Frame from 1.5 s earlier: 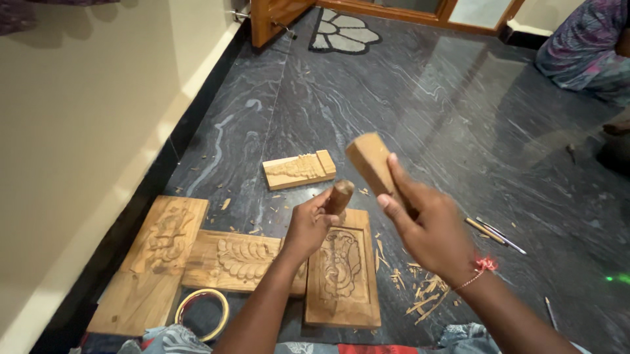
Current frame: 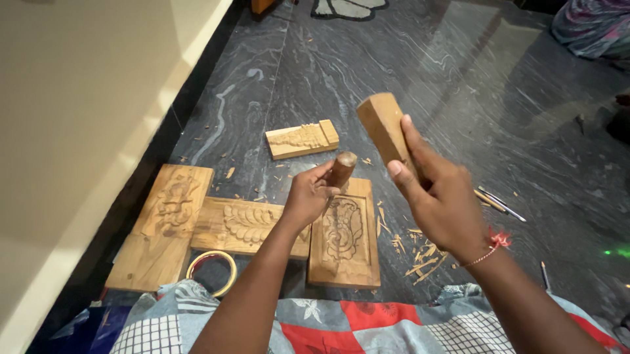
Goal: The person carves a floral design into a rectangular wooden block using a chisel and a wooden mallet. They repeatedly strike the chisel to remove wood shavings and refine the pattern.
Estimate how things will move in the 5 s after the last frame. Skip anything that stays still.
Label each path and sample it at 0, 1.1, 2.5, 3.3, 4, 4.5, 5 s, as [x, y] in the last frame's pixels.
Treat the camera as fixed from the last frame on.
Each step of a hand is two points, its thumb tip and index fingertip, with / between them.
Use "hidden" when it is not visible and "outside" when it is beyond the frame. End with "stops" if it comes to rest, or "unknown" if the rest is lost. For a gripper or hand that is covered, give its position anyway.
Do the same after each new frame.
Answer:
wooden mallet: [395, 146] [365, 170] [365, 211] stops
wooden-handled chisel: [340, 173] [339, 180] [348, 184] [313, 273] [311, 211] [308, 294] [307, 199]
left hand: [337, 191]/[339, 159] [334, 196]/[339, 165] [311, 184]/[314, 164] [318, 203]/[325, 188] [322, 214]/[322, 197] [318, 209]/[323, 187] [325, 209]/[320, 197]
right hand: [392, 167]/[407, 117] [364, 190]/[369, 146] [337, 188]/[334, 182] [318, 269]/[318, 253] [316, 217]/[314, 196] [328, 285]/[313, 271] [324, 207]/[316, 190]

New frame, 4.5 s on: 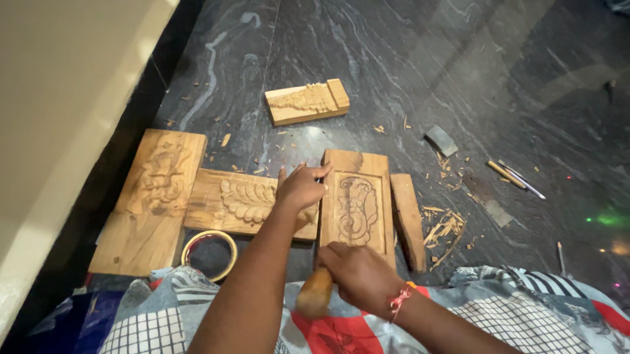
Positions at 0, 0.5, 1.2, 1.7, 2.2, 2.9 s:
wooden-handled chisel: [318, 287] [317, 180] [317, 266] [315, 178] [296, 288] [377, 185]
left hand: [326, 189]/[331, 165] [332, 189]/[327, 175] [330, 193]/[335, 168] [333, 196]/[328, 179] [331, 190]/[334, 168] [330, 182]/[334, 168]
right hand: [340, 277]/[324, 263] [335, 190]/[328, 170] [343, 276]/[332, 256] [336, 193]/[330, 175] [316, 287]/[309, 265] [364, 188]/[353, 185]

